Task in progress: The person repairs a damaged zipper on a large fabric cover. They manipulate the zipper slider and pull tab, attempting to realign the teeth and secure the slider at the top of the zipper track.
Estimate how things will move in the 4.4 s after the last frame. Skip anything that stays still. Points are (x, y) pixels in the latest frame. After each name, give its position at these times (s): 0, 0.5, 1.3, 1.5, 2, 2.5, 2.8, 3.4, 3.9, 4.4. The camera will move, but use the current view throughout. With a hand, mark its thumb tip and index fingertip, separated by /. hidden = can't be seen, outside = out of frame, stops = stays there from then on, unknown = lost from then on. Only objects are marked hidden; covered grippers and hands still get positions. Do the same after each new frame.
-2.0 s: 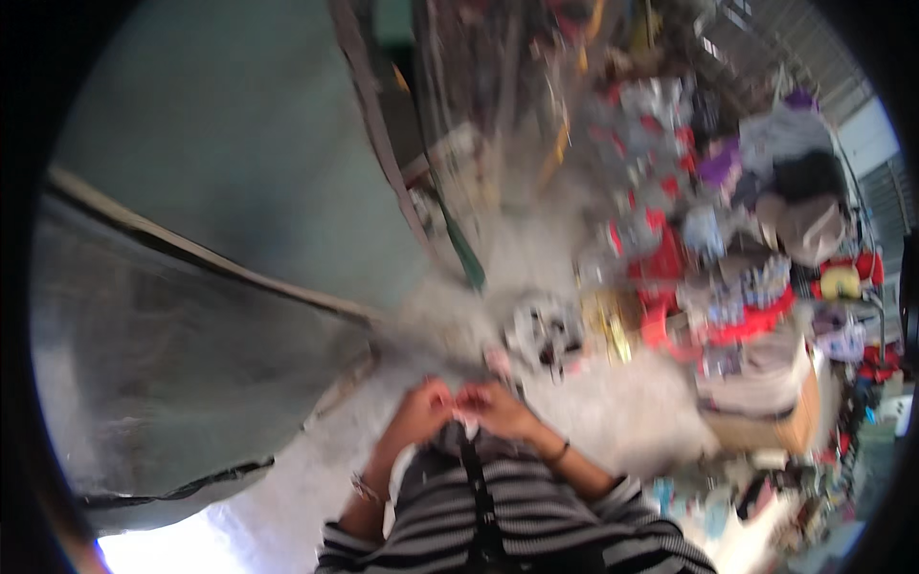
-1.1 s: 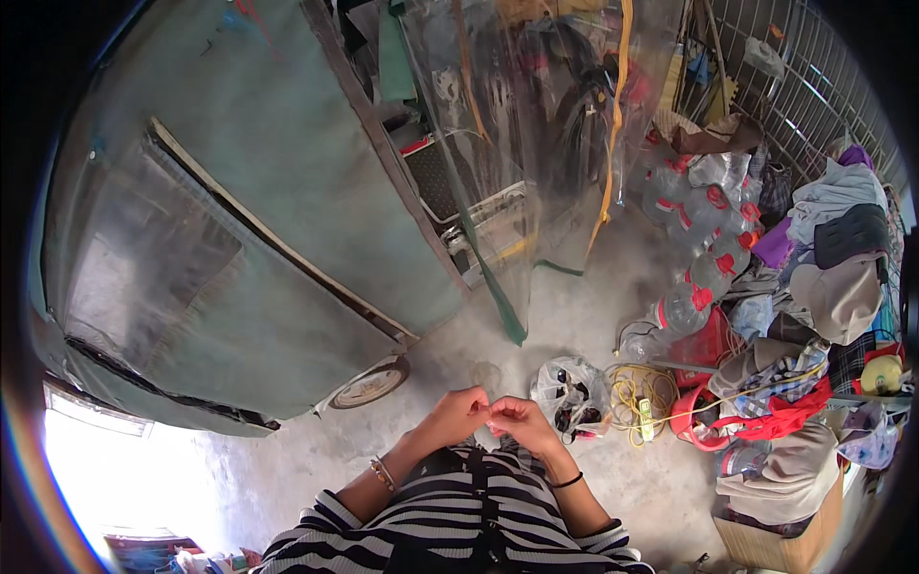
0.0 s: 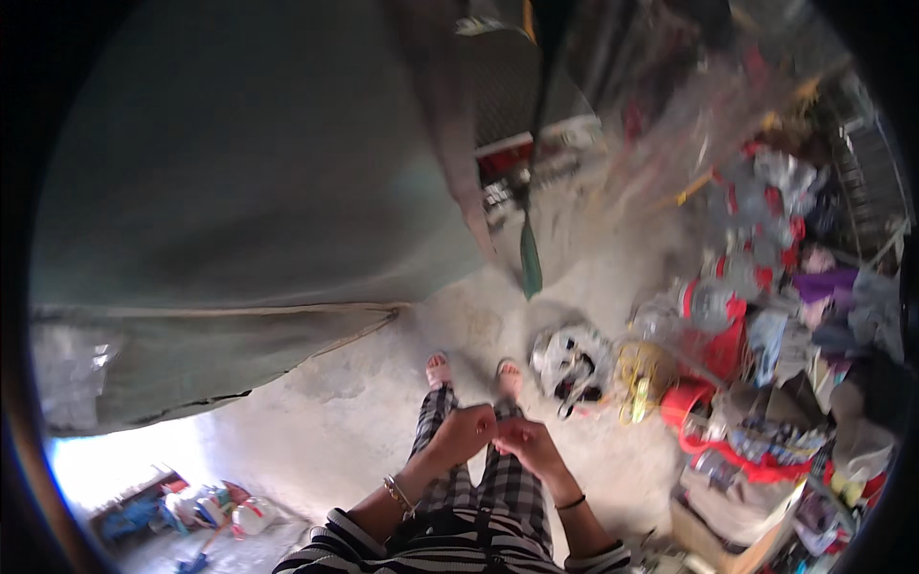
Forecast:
left hand: (494, 426)/(489, 426) (497, 387)/(494, 390) (477, 347)/(476, 344) (477, 346)/(476, 343) (475, 346)/(477, 341) (485, 352)/(484, 343) (510, 326)/(503, 311) unknown
right hand: (493, 438)/(492, 434) (527, 415)/(524, 418) (531, 369)/(540, 362) (545, 375)/(549, 370) (556, 397)/(560, 393) (547, 397)/(553, 390) (540, 396)/(543, 386) (565, 394)/(561, 388) (797, 220)/(783, 203) unknown

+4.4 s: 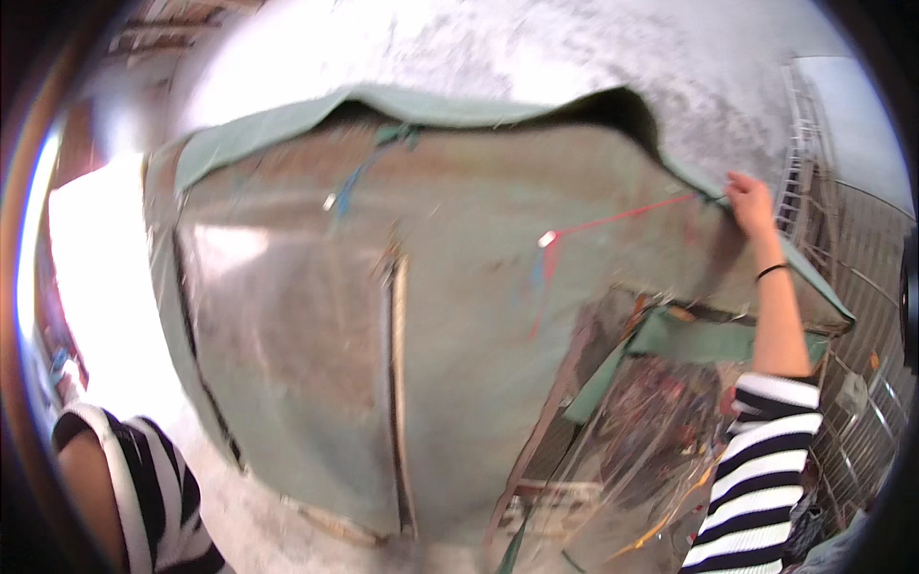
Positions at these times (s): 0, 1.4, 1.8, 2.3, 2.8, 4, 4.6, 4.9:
green fabric cover with zipper and clear window: (399, 352) (484, 404) (476, 410) (455, 383) (444, 396) (418, 387) (397, 397) (397, 397)
small metal blade: hidden (446, 433) (421, 418) (429, 435) (399, 423) (396, 406) hidden hidden
left hand: (350, 283)/(352, 274) (406, 423)/(414, 407) (390, 439)/(399, 412) (369, 404)/(394, 385) (369, 408)/(362, 399) (357, 398)/(354, 388) (375, 401)/(374, 382) (384, 501)/(386, 497)
right hand: (728, 189)/(727, 176) (448, 449)/(466, 424) (416, 430)/(425, 426) (421, 445)/(426, 447) (380, 430)/(391, 430) (384, 410)/(390, 412) (446, 536)/(448, 535) (441, 548)/(443, 554)

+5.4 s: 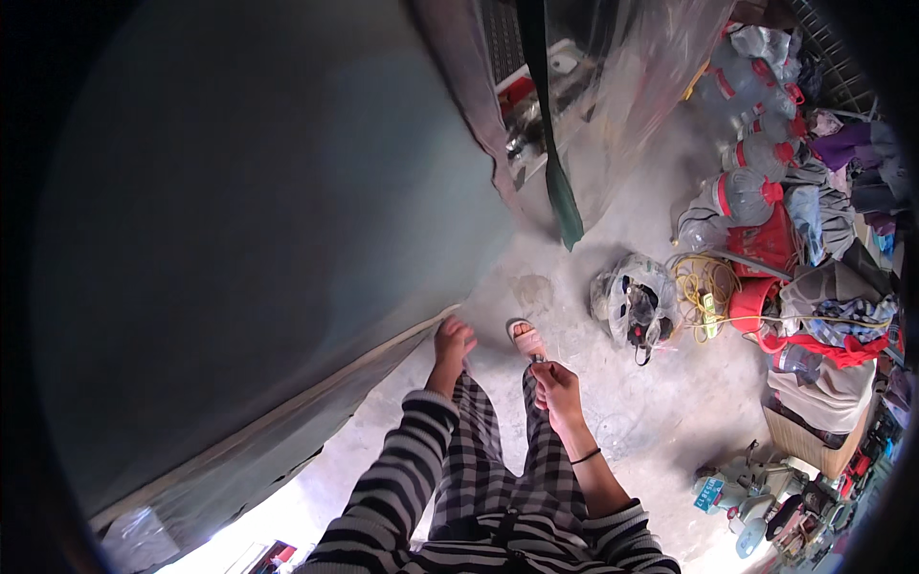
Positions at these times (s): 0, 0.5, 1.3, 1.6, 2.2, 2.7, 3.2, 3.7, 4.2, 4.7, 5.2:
green fabric cover with zipper and clear window: (273, 316) (334, 325) (250, 314) (170, 247) hidden hidden hidden hidden hidden hidden hidden
metal zipper slider with pull tab: hidden hidden (396, 359) (237, 416) hidden hidden hidden hidden hidden hidden hidden
left hand: (468, 327)/(459, 315) (489, 319)/(491, 324) (397, 367)/(391, 360) (236, 431)/(232, 439) unknown
right hand: (534, 364)/(532, 374) (525, 331)/(526, 338) (547, 358)/(557, 363) (589, 340)/(595, 344) (383, 432)/(406, 445) unknown

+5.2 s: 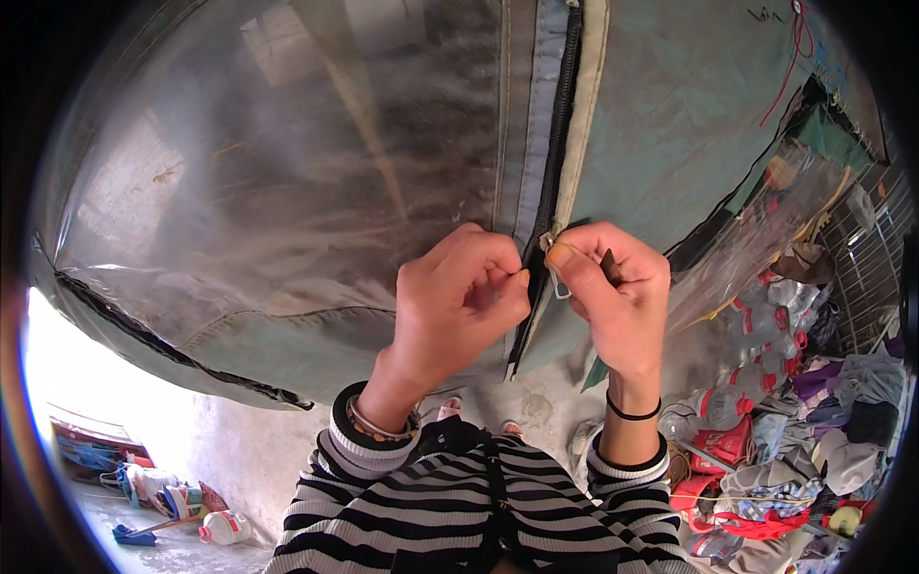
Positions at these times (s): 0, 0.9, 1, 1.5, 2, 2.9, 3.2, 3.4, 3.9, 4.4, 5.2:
small metal blade: (609, 267) (608, 285) (609, 284) (601, 291) (615, 270) hidden hidden hidden (590, 285) (567, 265) (554, 257)
metal zipper slider with pull tab: (549, 247) (549, 250) (550, 250) (553, 252) (550, 246) (555, 256) (554, 263) (555, 272) (542, 253) stops
left hand: (521, 278)/(508, 269) (513, 278)/(509, 267) (513, 279)/(512, 267) (519, 279)/(525, 258) (515, 277)/(522, 249) (524, 251)/(518, 245) (526, 260)/(518, 250) (523, 263)/(517, 248) (525, 266)/(518, 253) (522, 264)/(514, 254) (516, 262)/(509, 252)
right hand: (557, 252)/(552, 260) (558, 261)/(553, 268) (559, 260)/(554, 268) (570, 279)/(574, 266) (559, 255)/(564, 259) (560, 259)/(558, 271) (559, 266)/(555, 278) (558, 273)/(558, 278) (578, 304)/(575, 271) (546, 293)/(564, 280) (525, 279)/(541, 287)

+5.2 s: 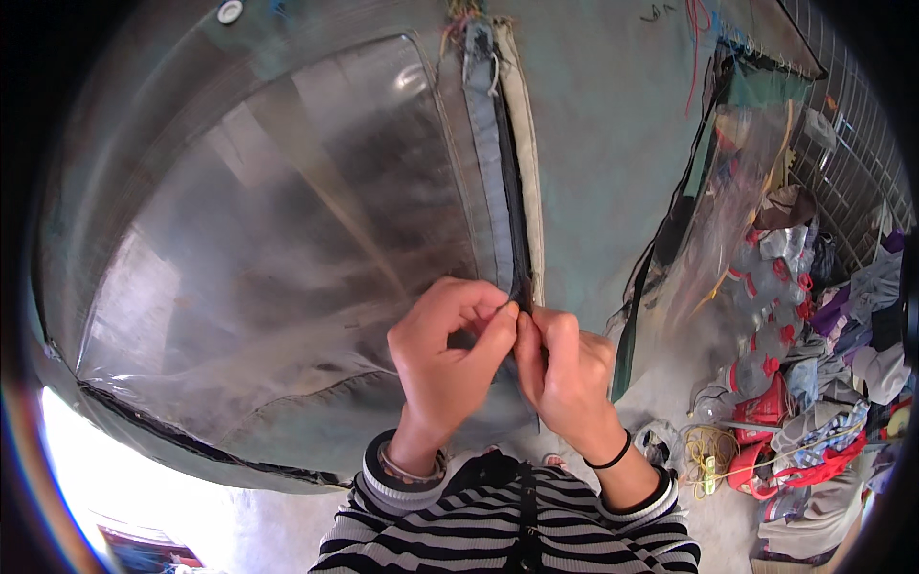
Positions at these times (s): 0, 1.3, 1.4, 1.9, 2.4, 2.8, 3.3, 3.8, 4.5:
small metal blade: (537, 291) (589, 279) (576, 264) (565, 266) (546, 255) (545, 257) (556, 284) (569, 289) (577, 286)
metal zipper slider with pull tab: (525, 291) (525, 291) (525, 291) (533, 287) (525, 279) (527, 281) (536, 304) (543, 310) (545, 311)
left hand: (505, 305)/(497, 298) (500, 306)/(487, 295) (501, 307)/(486, 295) (501, 308)/(488, 294) (501, 305)/(488, 292) (494, 308)/(484, 298) (493, 309)/(482, 296) (520, 287)/(509, 269) (521, 272)/(524, 269)
right hand: (517, 318)/(532, 321) (559, 318)/(565, 294) (534, 310)/(554, 284) (537, 298)/(549, 285) (540, 296)/(547, 281) (542, 295)/(545, 281) (545, 314)/(552, 302) (550, 321)/(557, 308) (554, 320)/(561, 308)

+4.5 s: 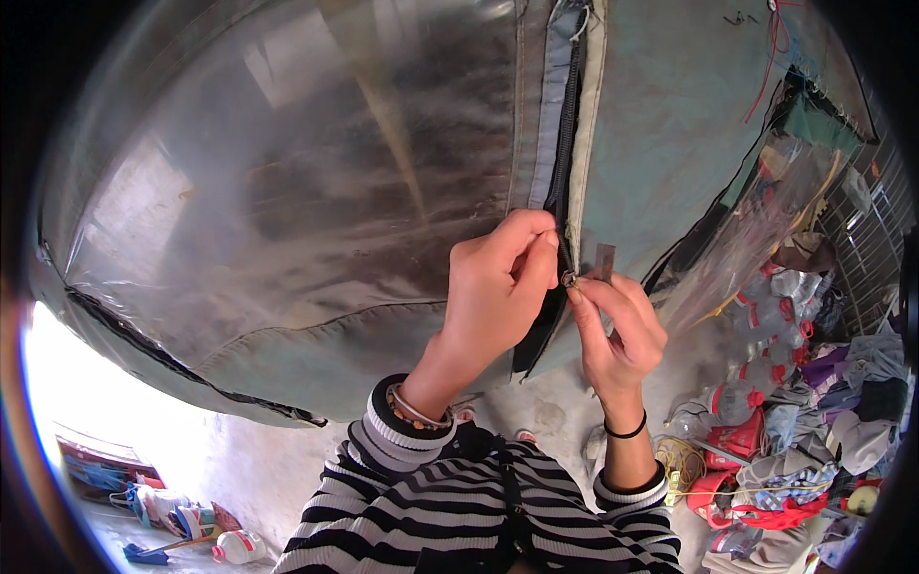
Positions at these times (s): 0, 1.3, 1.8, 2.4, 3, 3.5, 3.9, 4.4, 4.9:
green fabric cover with zipper and clear window: (564, 187) (565, 183) (562, 191) (583, 184) (579, 184) (580, 184) (593, 181) (588, 180) (580, 189)
small metal blade: (605, 263) (615, 281) (624, 273) (632, 227) (635, 217) (623, 216) (636, 215) stops
metal zipper slider with pull tab: (569, 280) (581, 296) hidden hidden (567, 336) (567, 336) hidden hidden hidden
left hand: (551, 234)/(555, 233) (558, 249)/(564, 266) (543, 254)/(553, 246) (566, 249)/(575, 245) (566, 257)/(573, 254) (575, 249)/(586, 244) (586, 240)/(582, 247) (591, 240)/(580, 248) (573, 258)/(579, 260)
right hand: (573, 291)/(585, 281) (586, 310)/(598, 299) (583, 309)/(604, 292) (589, 272)/(610, 261) (604, 259)/(617, 253) (615, 278)/(614, 245) (612, 263)/(622, 250) (614, 263)/(622, 252) (613, 270)/(610, 251)

